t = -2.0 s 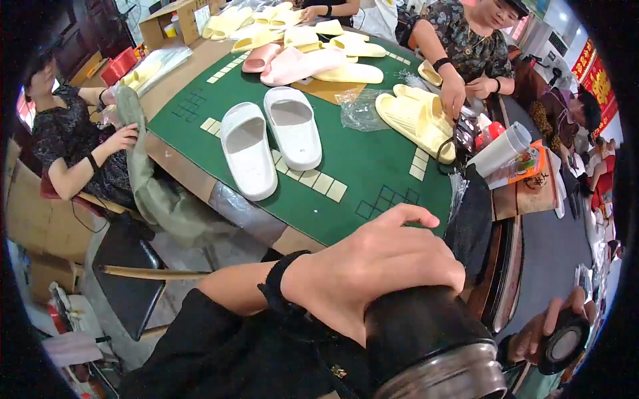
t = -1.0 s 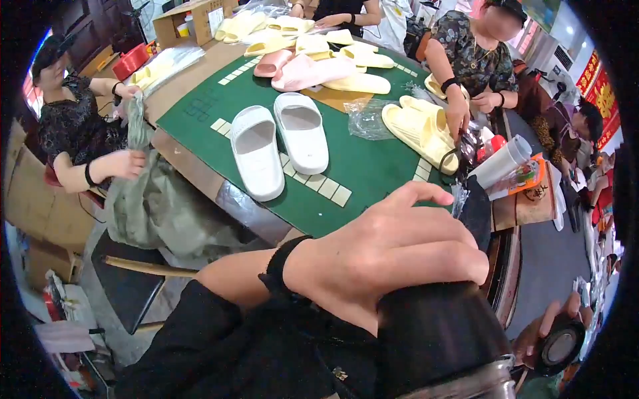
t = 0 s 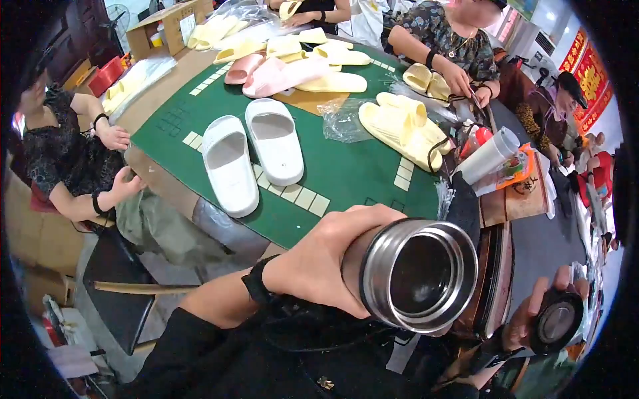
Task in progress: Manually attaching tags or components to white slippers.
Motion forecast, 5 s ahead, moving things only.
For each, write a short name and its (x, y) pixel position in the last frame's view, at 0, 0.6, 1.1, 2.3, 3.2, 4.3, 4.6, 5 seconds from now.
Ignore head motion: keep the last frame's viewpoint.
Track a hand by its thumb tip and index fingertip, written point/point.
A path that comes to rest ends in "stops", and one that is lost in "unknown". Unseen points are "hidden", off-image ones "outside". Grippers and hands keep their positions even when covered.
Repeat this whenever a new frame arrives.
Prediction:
black thermos bottle: (401, 271) (409, 309) (414, 330) (415, 359) (444, 323) (404, 273) (399, 271) (397, 275)
black thermos lid: (556, 321) (554, 315) (554, 320) (556, 321) (560, 300) (448, 273) (443, 274) (438, 277)
left hand: (372, 314)/(404, 224) (381, 322)/(416, 260) (381, 338)/(423, 273) (430, 317)/(445, 299) (422, 311)/(449, 268) (394, 295)/(407, 249) (393, 295)/(407, 249) (388, 297)/(406, 253)
right hand: (557, 333)/(569, 289) (566, 309)/(570, 280) (562, 323)/(570, 298) (575, 303)/(563, 273) (582, 269)/(555, 254) (419, 307)/(457, 234) (436, 326)/(424, 277) (435, 329)/(422, 283)

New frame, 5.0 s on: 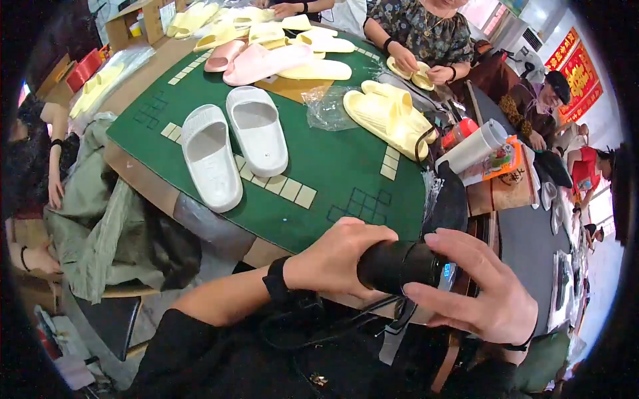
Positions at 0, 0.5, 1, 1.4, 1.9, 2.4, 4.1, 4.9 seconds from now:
black thermos bottle: (387, 266) (388, 279) (406, 260) (403, 259) (451, 257) (523, 226) hidden hidden
black thermos lid: (432, 269) (432, 287) (448, 268) (454, 261) (490, 261) (559, 222) hidden hidden
red jar lid: (467, 128) (467, 128) (467, 128) (467, 128) (467, 128) (467, 128) (467, 128) (434, 95)
left hand: (379, 289)/(395, 244) (379, 300)/(398, 255) (391, 280)/(405, 235) (395, 280)/(410, 231) (435, 280)/(451, 224) (384, 184)/(388, 158) (360, 169)/(362, 159) (363, 171)/(366, 163)
right hand: (432, 320)/(418, 276) (425, 325)/(414, 293) (419, 278)/(452, 239) (417, 303)/(434, 245) (484, 244)/(496, 228) (562, 195)/(565, 190) (425, 80)/(431, 71) (463, 119)/(477, 123)

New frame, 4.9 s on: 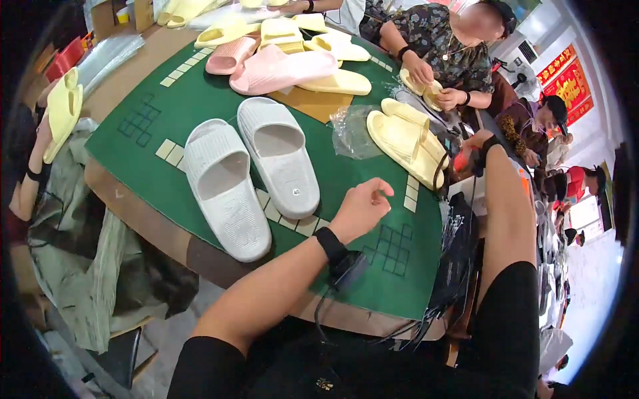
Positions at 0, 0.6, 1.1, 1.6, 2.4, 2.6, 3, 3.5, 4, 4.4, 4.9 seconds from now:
clear peanut jar with red label: (460, 163) (412, 125) (370, 159) (353, 168) (357, 161) (364, 164) (360, 164) (359, 149) (369, 162) (372, 168) (377, 172)
red jar lid: (460, 136) (443, 111) (383, 143) (369, 169) (389, 163) (401, 169) (402, 172) (438, 160) (397, 185) stops
left hand: (386, 204)/(389, 196) (342, 142)/(345, 134) (317, 133)/(347, 137) (319, 136)/(348, 141) (322, 136)/(341, 139) (329, 135)/(347, 137) (325, 134)/(348, 138) (309, 128)/(342, 128) (309, 123)/(351, 123) (310, 125)/(350, 122) (329, 133)/(353, 130)
right hand: (464, 143)/(476, 147) (424, 88)/(427, 90) (373, 149)/(390, 122) (377, 205)/(375, 174) (382, 184)/(396, 128) (397, 193)/(405, 135) (406, 199)/(401, 149) (434, 180)/(441, 131) (397, 166)/(398, 144) (439, 174)/(441, 163) (382, 198)/(369, 186)

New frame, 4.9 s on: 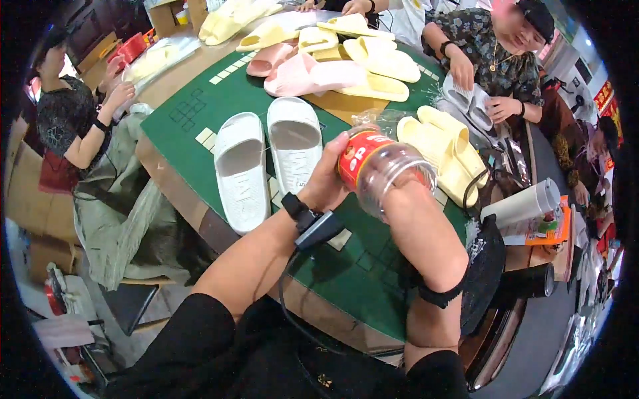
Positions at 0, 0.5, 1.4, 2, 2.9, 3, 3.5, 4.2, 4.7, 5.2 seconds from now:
clear peanut jar with red label: (381, 171) (384, 173) (369, 159) (372, 166) (389, 173) (390, 173) (379, 149) (368, 142) (373, 146) (371, 162)
left hand: (343, 129)/(377, 130) (350, 131)/(379, 132) (322, 123)/(368, 121) (331, 126)/(375, 126) (355, 134)/(384, 134) (356, 135)/(384, 136) (333, 121)/(367, 122) (322, 123)/(360, 117) (325, 121)/(365, 114) (333, 124)/(380, 127)
right hand: (384, 200)/(372, 185) (390, 192)/(377, 179) outside/(464, 394) (500, 369)/(499, 355) (370, 175)/(354, 161) (370, 173)/(354, 159) (436, 165)/(431, 156) (458, 153)/(454, 133) (458, 165)/(463, 143) (383, 196)/(379, 180)

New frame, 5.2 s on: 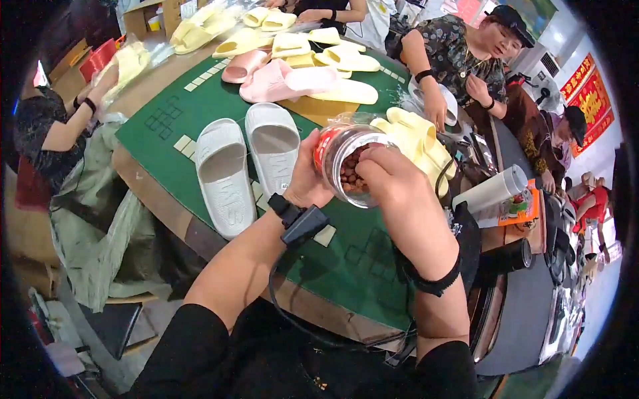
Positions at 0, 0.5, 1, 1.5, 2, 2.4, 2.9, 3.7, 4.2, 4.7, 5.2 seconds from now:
clear peanut jar with red label: (349, 162) (363, 170) (361, 163) (359, 152) (349, 144) (353, 146) (358, 150) (361, 159) (371, 169) (367, 165) (361, 160)
red jar lid: (388, 188) (388, 188) (388, 188) (388, 188) (388, 188) (382, 187) (421, 150) (393, 158) (408, 177) (403, 177) (397, 161)
left hand: (313, 127)/(356, 128) (330, 133)/(361, 133) (325, 133)/(357, 137) (319, 129)/(347, 133) (312, 126)/(341, 126) (310, 128)/(338, 128) (318, 128)/(343, 133) (331, 133)/(356, 143) (340, 141)/(351, 133) (335, 137)/(347, 130) (330, 137)/(341, 130)
right hand: (369, 190)/(364, 176) (360, 193)/(349, 179) (419, 170)/(415, 151) (433, 171)/(432, 164) (411, 179)/(416, 153) (381, 203)/(381, 167) (409, 173)/(420, 131) (394, 189)/(386, 129) (420, 148)/(403, 169) (401, 157)/(404, 159) (390, 163)/(402, 135)

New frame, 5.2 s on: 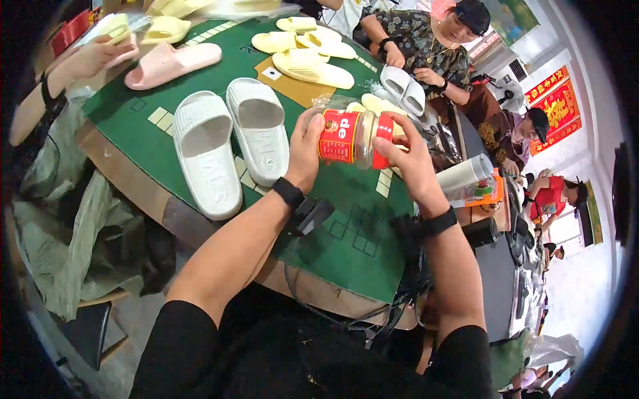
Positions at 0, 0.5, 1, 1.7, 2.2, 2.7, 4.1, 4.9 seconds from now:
clear peanut jar with red label: (347, 138) (429, 108) (445, 155) (435, 160) stops
red jar lid: (382, 141) (446, 101) (459, 144) (455, 149) stops
white slipper: (207, 154) (207, 154) (207, 154) (207, 154) (207, 154) (207, 154) (206, 160) (266, 185)
white slipper with size sticker: (258, 131) (258, 131) (258, 131) (258, 131) (258, 131) (258, 131) (258, 131) (317, 165)
left hand: (316, 115)/(323, 110) (341, 122)/(332, 110) (348, 136)/(344, 126) (353, 151)/(354, 144) (420, 235)/(410, 225) (396, 277)/(388, 269) (214, 132)/(207, 113) (307, 158)/(293, 125)
right hand: (375, 142)/(383, 118) (437, 105)/(449, 81) (451, 147)/(454, 130) (419, 122)/(422, 108) (345, 153)/(345, 150) (351, 151)/(350, 149) (328, 159)/(327, 157) (343, 148)/(343, 151)

